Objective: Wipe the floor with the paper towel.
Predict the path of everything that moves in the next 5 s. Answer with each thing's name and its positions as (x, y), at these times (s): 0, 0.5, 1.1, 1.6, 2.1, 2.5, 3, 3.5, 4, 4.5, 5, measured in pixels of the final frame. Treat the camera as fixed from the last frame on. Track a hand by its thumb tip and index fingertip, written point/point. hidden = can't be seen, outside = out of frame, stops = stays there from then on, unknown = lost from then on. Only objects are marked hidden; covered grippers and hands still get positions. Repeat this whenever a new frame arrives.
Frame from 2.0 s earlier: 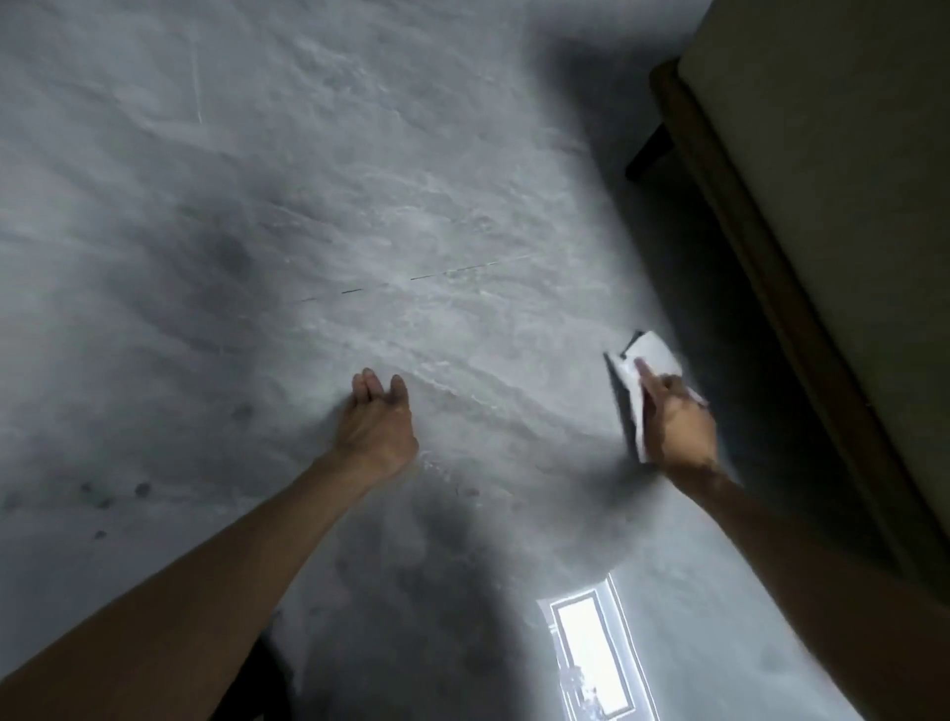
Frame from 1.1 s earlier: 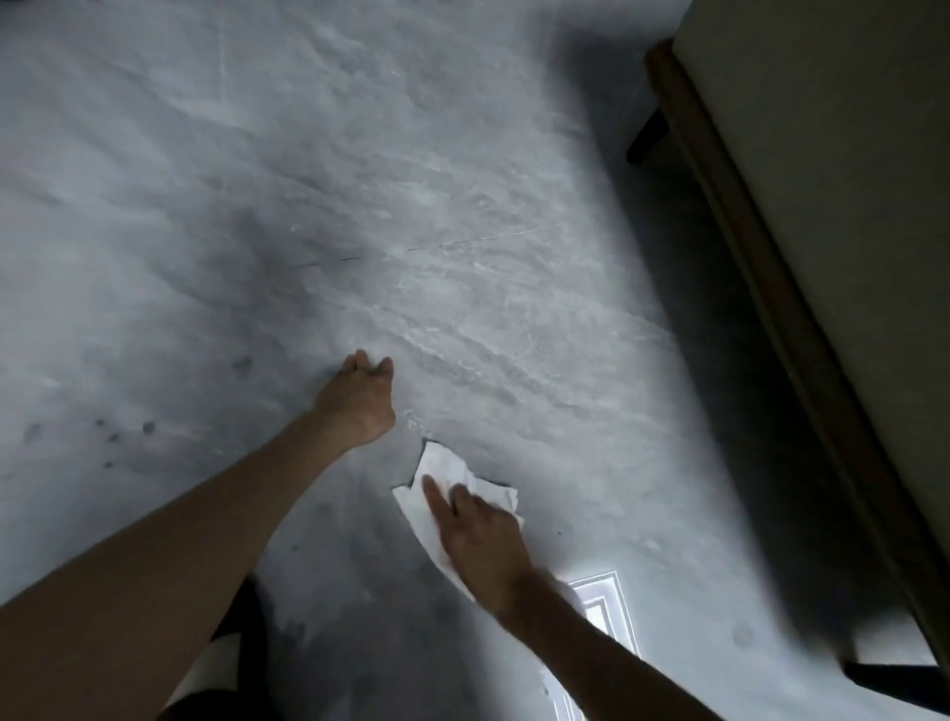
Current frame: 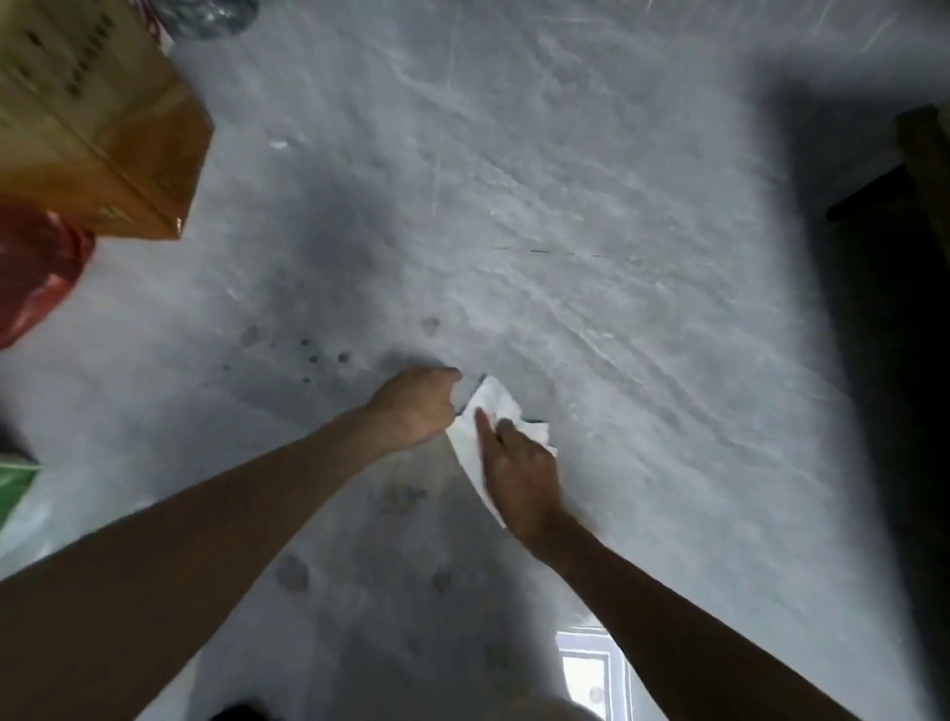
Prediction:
white paper towel: (496, 437) (428, 311) (232, 358) (167, 339) (187, 309) (246, 268) (370, 290) (376, 263) (289, 361) (248, 481) (91, 664)
left hand: (428, 391)/(442, 359) (204, 413)/(188, 381) (144, 447)/(130, 430) (107, 457)/(105, 447) (102, 463)/(104, 446) (96, 464)/(95, 455) (142, 468)/(138, 451) (161, 483)/(155, 460) (110, 522)/(104, 503) (37, 702)/(23, 662) outside
right hand: (491, 451)/(474, 421) (426, 320)/(429, 287) (239, 367)/(219, 347) (173, 370)/(145, 352) (171, 337)/(173, 322) (237, 278)/(217, 256) (364, 311)/(352, 290) (367, 265)/(371, 246) (293, 361)/(289, 347) (259, 482)/(218, 472) (113, 643)/(69, 651)

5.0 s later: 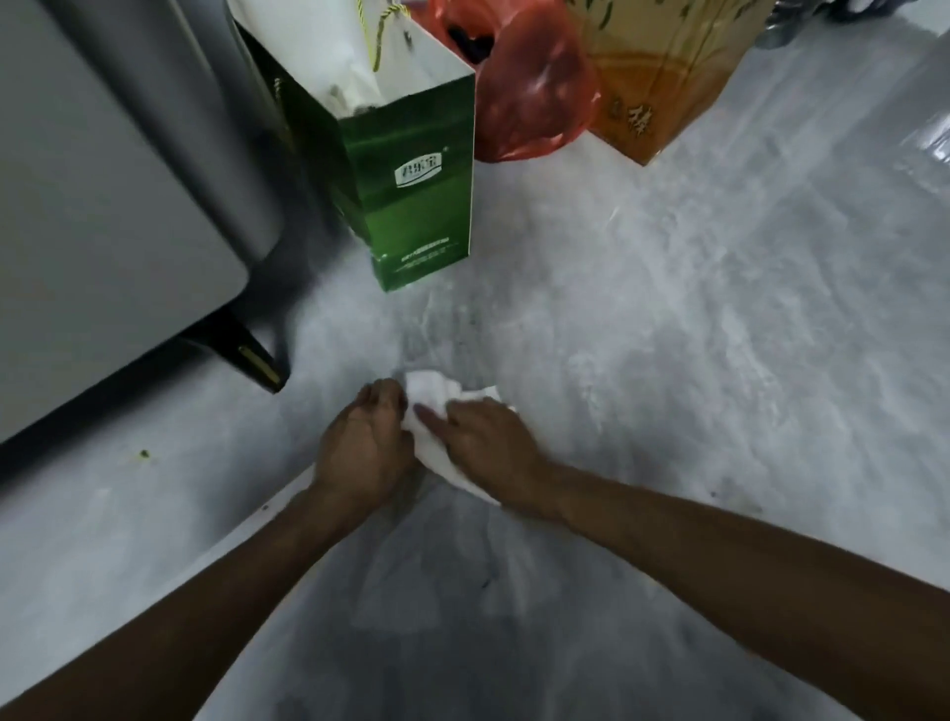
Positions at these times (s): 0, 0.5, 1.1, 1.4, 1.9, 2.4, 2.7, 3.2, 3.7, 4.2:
white paper towel: (453, 425) (382, 373) (529, 428) (785, 455) (886, 560) (686, 427) (468, 521) (662, 596) (805, 684) outside
left hand: (403, 410)/(394, 393) (364, 400)/(364, 384) (457, 411)/(457, 376) (545, 461)/(551, 417) (572, 489)/(594, 460) (468, 431)/(476, 435) (464, 426)/(480, 420) (615, 543)/(645, 502) (705, 615)/(738, 573) outside
right hand: (474, 425)/(449, 404) (394, 381)/(387, 377) (537, 424)/(513, 411) (735, 443)/(740, 416) (874, 559)/(899, 528) (684, 424)/(686, 400) (482, 522)/(454, 494) (633, 634)/(624, 579) (785, 701)/(792, 641) outside

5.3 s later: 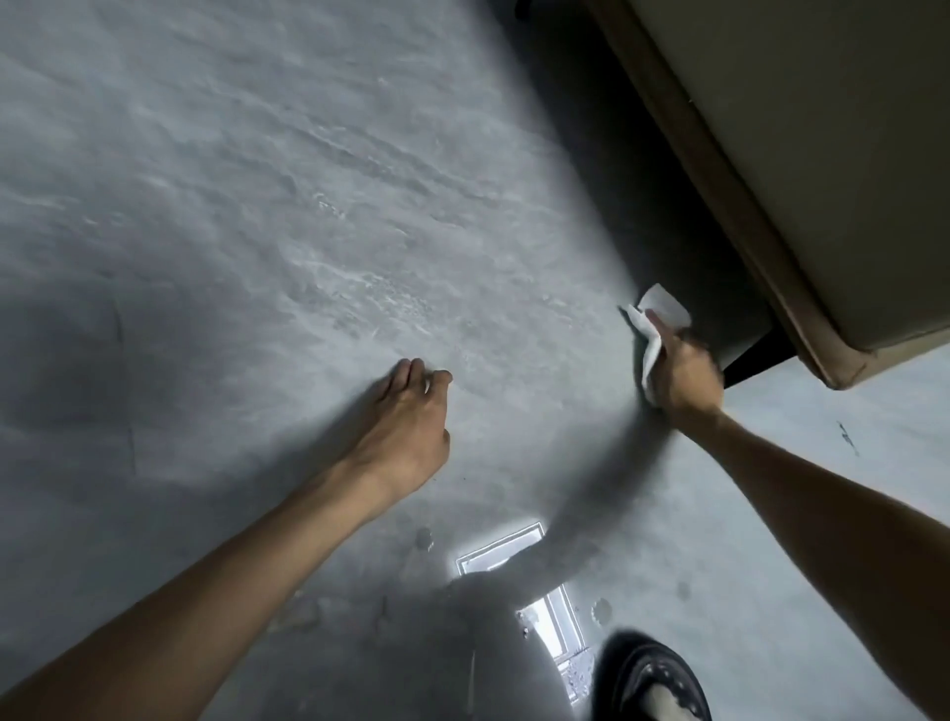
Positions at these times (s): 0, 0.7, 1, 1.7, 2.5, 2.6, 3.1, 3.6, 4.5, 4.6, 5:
white paper towel: (658, 332) (601, 363) (674, 385) (493, 252) (283, 263) (156, 454) (88, 333) (190, 338) (533, 432) (646, 428) (664, 488)
left hand: (432, 421)/(446, 371) (373, 429)/(388, 411) (362, 423)/(371, 408) (213, 454)/(156, 391) (111, 403)/(109, 377) (70, 419)/(74, 404) outside outside (290, 530)/(292, 468) (357, 536)/(369, 468) (453, 600)/(456, 523)
right hand: (657, 343)/(648, 306) (572, 381)/(568, 351) (669, 401)/(677, 365) (475, 256)/(479, 241) (261, 305)/(245, 274) (162, 466)/(111, 456) (81, 387)/(41, 358) (185, 370)/(153, 333) (559, 449)/(533, 415) (646, 455)/(634, 408) (668, 507)/(638, 471)

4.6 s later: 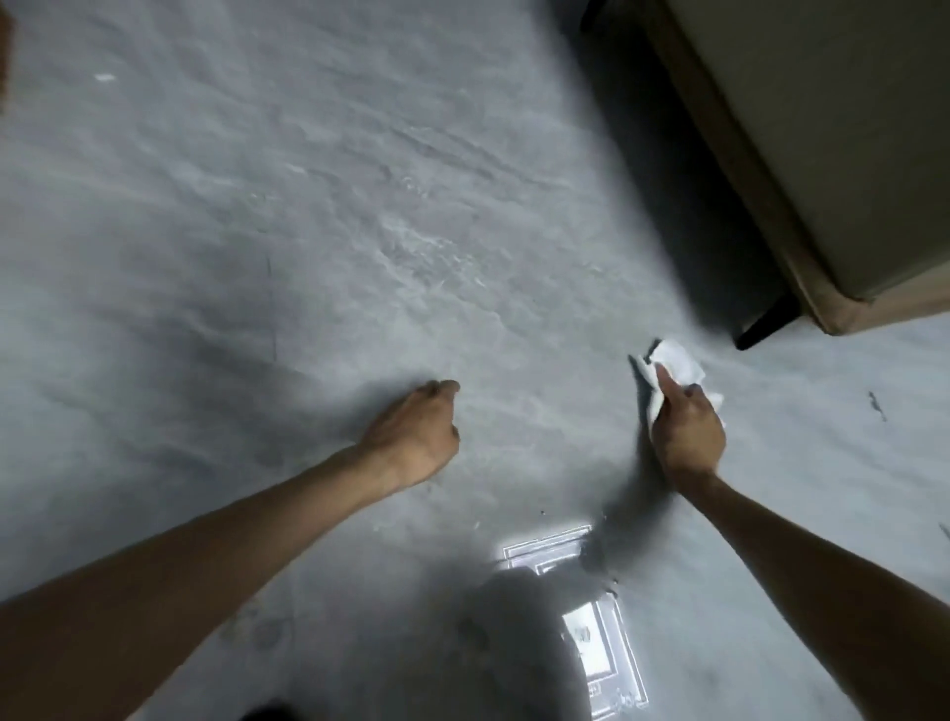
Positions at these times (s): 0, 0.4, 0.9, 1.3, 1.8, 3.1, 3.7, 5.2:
white paper towel: (675, 385) (687, 436) (625, 535) (651, 514) (629, 494) (319, 593) (264, 588) outside
left hand: (440, 420)/(449, 379) (504, 482)/(510, 431) (540, 519)/(550, 458) (525, 567)/(523, 498) (415, 615)/(434, 560) (226, 643)/(212, 582) (160, 663)/(128, 604) outside
right hand: (674, 407)/(667, 368) (689, 452)/(665, 420) (667, 542)/(637, 504) (634, 559)/(627, 508) (618, 511)/(613, 469) (349, 586)/(311, 573) (274, 580)/(243, 564) (34, 659)/outside

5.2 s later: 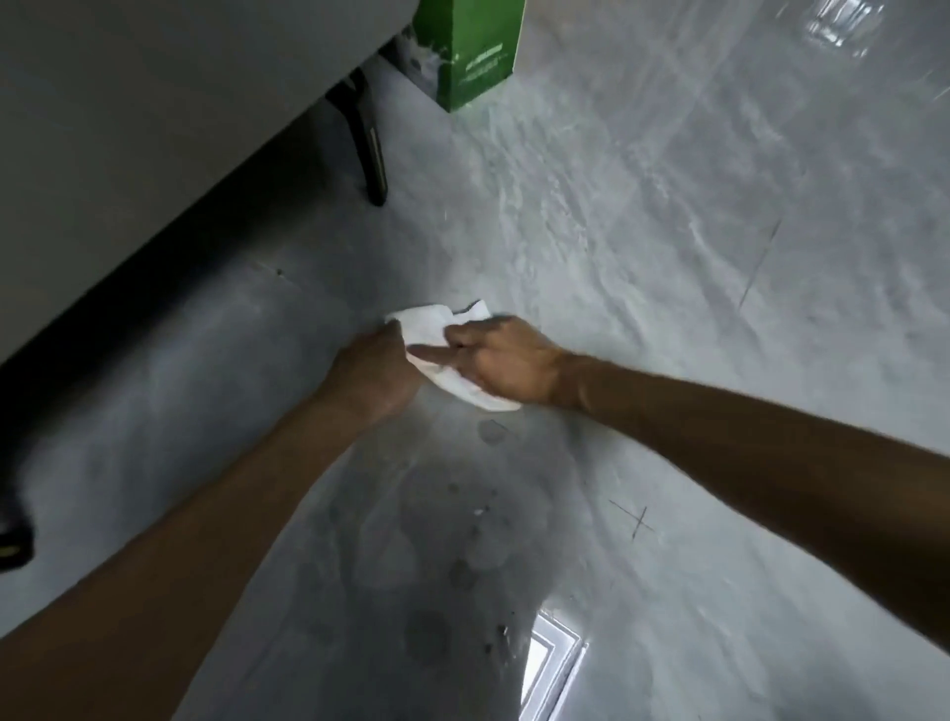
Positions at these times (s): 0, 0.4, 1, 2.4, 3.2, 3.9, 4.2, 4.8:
white paper towel: (450, 348) (410, 262) (479, 449) (412, 352) (654, 389) (624, 526) (385, 661) (301, 575)
left hand: (400, 351)/(395, 327) (365, 376)/(375, 321) (366, 387)/(378, 339) (288, 506)/(265, 430) (394, 469)/(380, 390) (273, 545)/(292, 499) (203, 608)/(215, 530) (138, 670)/(129, 568)
right hand: (467, 369)/(425, 353) (405, 275)/(384, 251) (496, 465)/(455, 448) (405, 372)/(390, 341) (648, 401)/(631, 366) (568, 555)/(565, 502) (400, 679)/(348, 653) (313, 596)/(273, 566)

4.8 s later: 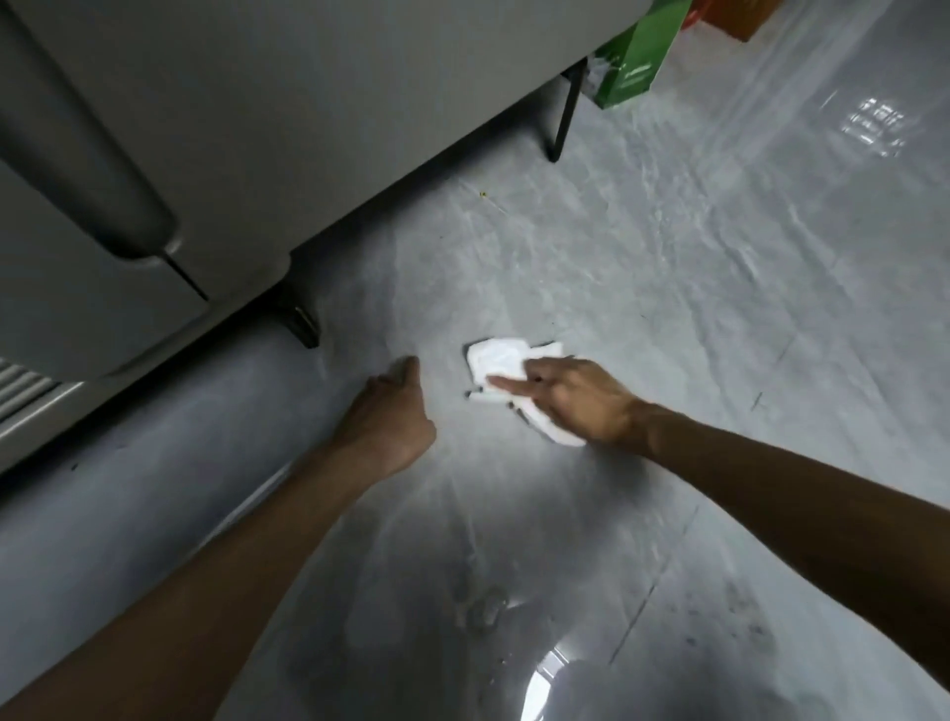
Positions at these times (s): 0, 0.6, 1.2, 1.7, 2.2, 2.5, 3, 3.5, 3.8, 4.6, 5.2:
white paper towel: (521, 381) (577, 272) (698, 345) (781, 375) (670, 302) (613, 364) (859, 537) outside (918, 567) outside outside
left hand: (416, 415)/(406, 352) (417, 418)/(404, 347) (519, 421)/(514, 362) (568, 445)/(566, 389) (525, 389)/(514, 398) (490, 388)/(468, 354) (727, 501)/(736, 449) (810, 539)/(787, 482) (777, 500)/(768, 473) (918, 579)/(912, 526) outside
right hand: (531, 395)/(498, 374) (566, 275)/(555, 269) (688, 357)/(683, 325) (761, 390)/(752, 364) (655, 314)/(650, 286) (644, 391)/(627, 359) (861, 558)/(835, 507) outside (922, 588)/(893, 541) outside/(948, 615) outside

